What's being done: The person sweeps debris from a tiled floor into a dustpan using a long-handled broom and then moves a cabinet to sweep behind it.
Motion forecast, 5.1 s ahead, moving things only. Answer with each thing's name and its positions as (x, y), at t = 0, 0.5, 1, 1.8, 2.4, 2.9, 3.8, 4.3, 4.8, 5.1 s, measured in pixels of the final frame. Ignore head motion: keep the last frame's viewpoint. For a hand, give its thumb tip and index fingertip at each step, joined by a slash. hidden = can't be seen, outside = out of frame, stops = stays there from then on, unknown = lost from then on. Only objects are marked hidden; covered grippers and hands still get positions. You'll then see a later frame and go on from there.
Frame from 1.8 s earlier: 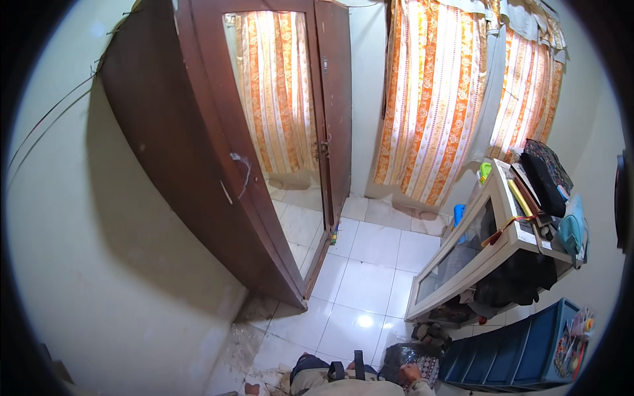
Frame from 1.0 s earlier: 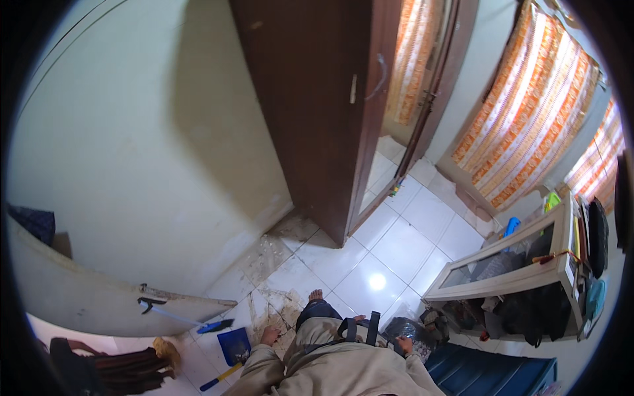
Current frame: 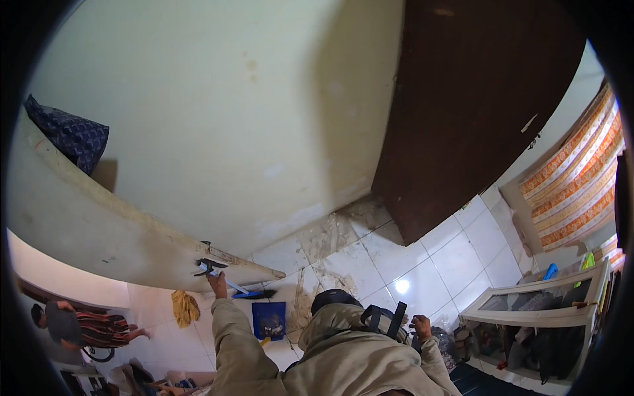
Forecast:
blue long-handled broom: (234, 286) (221, 293) (311, 312) (371, 256) (374, 217) (374, 217) (369, 229) (370, 225) (358, 227) (362, 231)
left hand: (219, 271)/(205, 267) (201, 279)/(194, 275) (325, 317)/(326, 312) (312, 306)/(313, 295) (266, 325)/(265, 322) (263, 323)/(263, 321) (262, 316)/(263, 314) (259, 328)/(259, 326) (268, 329)/(268, 327) (266, 332)/(267, 330)
right hand: (415, 317)/(413, 317) (403, 322)/(401, 320) (365, 306)/(350, 317) (405, 316)/(407, 309) (377, 255)/(378, 255) (376, 256)/(377, 253) (398, 269)/(395, 261) (405, 254)/(400, 244) (387, 251)/(384, 245) (403, 259)/(396, 250)

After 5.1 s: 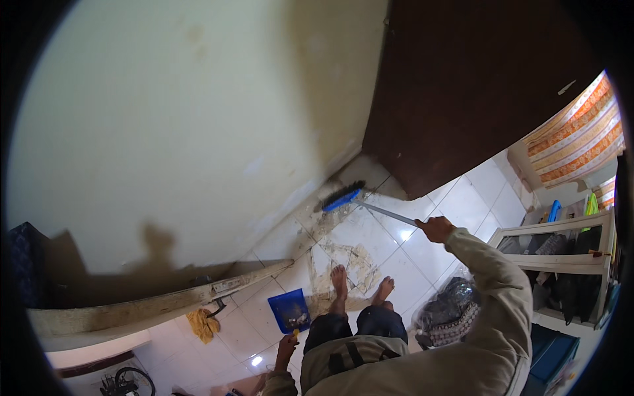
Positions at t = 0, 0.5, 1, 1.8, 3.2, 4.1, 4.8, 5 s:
blue long-handled broom: (376, 209) (314, 240) (329, 224) (348, 198) (380, 167) (386, 224) (367, 219) (375, 225)
left hand: (296, 338)/(295, 335) (294, 336)/(293, 333) (295, 343)/(295, 340) (299, 341)/(298, 338) (295, 340)/(294, 338) (291, 323)/(291, 321) (287, 326)/(287, 323) (268, 315)/(259, 309)
right hand: (426, 230)/(416, 221) (366, 247)/(363, 241) (372, 229)/(386, 231) (404, 206)/(398, 202) (433, 174)/(426, 170) (407, 274)/(404, 261) (406, 249)/(400, 241) (426, 253)/(418, 246)

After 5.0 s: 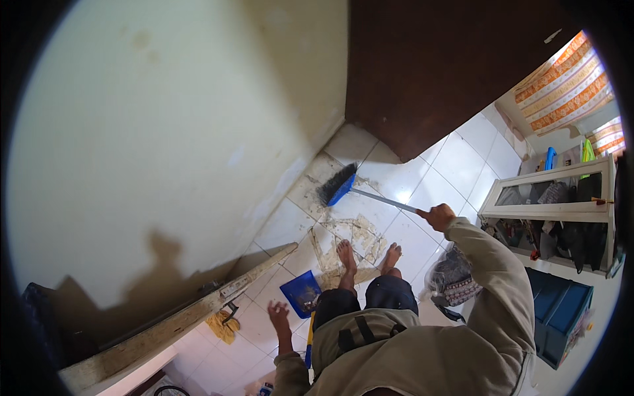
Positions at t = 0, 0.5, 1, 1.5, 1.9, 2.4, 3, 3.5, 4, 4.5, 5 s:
blue long-handled broom: (373, 196) (395, 201) (367, 225) (331, 238) (369, 238) (339, 240) (387, 240) (390, 230) (401, 243) (392, 230) (384, 249)
left hand: (282, 305)/(272, 301) (230, 316)/(234, 305) (229, 315)/(236, 304) (227, 313)/(234, 303) (225, 308)/(231, 299) stops
right hand: (429, 217)/(420, 211) (415, 250)/(415, 235) (410, 294)/(407, 273) (361, 269)/(357, 259) (392, 268)/(388, 260) (370, 272)/(366, 269) (419, 277)/(413, 265) (426, 251)/(421, 244) (430, 278)/(423, 270) (407, 257)/(407, 257) (414, 295)/(407, 285)

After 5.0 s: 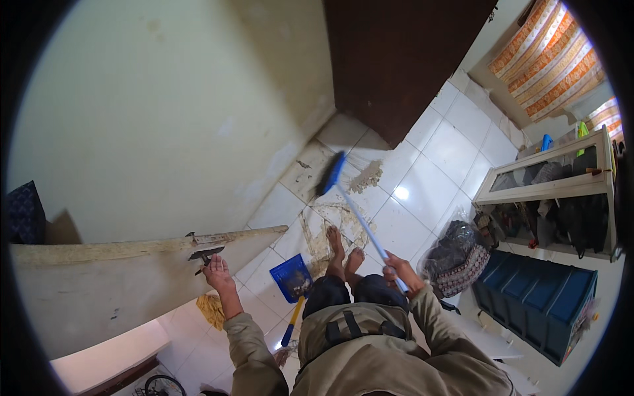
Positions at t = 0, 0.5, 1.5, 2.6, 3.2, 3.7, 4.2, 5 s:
blue long-handled broom: (355, 211) (371, 212) (355, 251) (304, 209) (349, 162) (388, 179) (392, 184) (413, 172)
blue dustpan with yellow handle: (292, 278) (292, 278) (292, 278) (294, 279) (315, 241) (330, 219) (331, 218) (340, 192)
left hand: (199, 267)/(211, 257) (199, 266)/(211, 256) (204, 265)/(215, 257) (282, 336)/(286, 340) (298, 312)/(301, 314) (302, 278)/(298, 276) (292, 257)/(288, 255) (329, 181)/(321, 182)
right hand: (388, 261)/(382, 252) (399, 240)/(396, 233) (397, 293)/(397, 283) (335, 233)/(330, 229) (377, 193)/(370, 190) (408, 215)/(403, 213) (408, 216)/(406, 215) (441, 221)/(439, 206)

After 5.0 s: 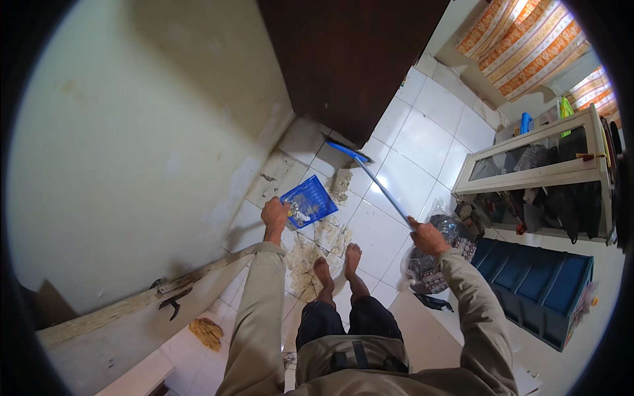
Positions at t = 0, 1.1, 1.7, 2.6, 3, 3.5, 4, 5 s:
blue long-handled broom: (377, 183) (348, 216) (343, 215) (337, 222) (340, 231) (347, 226) (367, 224) (349, 224)
blue dustpan with yellow handle: (307, 203) (313, 199) (311, 200) (303, 209) (302, 208) (303, 209) (301, 213) (256, 203)
left hand: (287, 204)/(279, 205) (311, 196)/(304, 188) (302, 205)/(297, 198) (291, 216)/(287, 209) (290, 221)/(285, 215) (281, 233)/(277, 230) (272, 261)/(274, 260) (224, 282)/(233, 277)
right hand: (415, 234)/(411, 218) (388, 263)/(387, 252) (375, 262)/(373, 248) (393, 288)/(390, 273) (365, 276)/(366, 264) (374, 280)/(376, 265) (410, 304)/(412, 285) (389, 288)/(385, 275)

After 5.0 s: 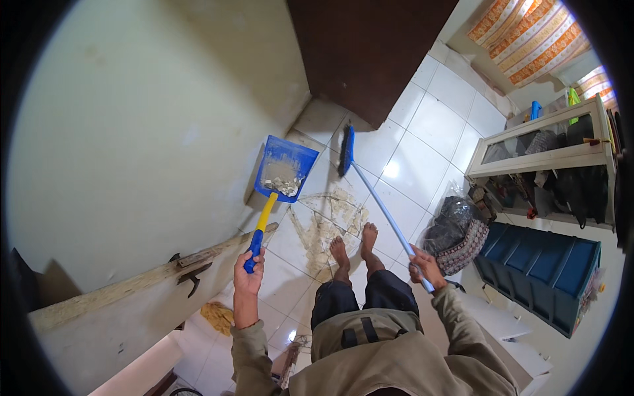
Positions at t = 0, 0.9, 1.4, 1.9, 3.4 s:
blue long-handled broom: (374, 195) (398, 218) (396, 223) (435, 201) (471, 88)
blue dustpan with yellow handle: (284, 171) (299, 164) (310, 172) (329, 181) (384, 143)
left hand: (249, 252)/(257, 247) (245, 248)/(258, 242) (255, 254)/(269, 248) (284, 263)/(295, 255) (362, 209)/(361, 207)
right hand: (413, 259)/(409, 247) (434, 280)/(433, 278) (445, 266)/(445, 262) (475, 259)/(471, 259) (487, 120)/(486, 118)

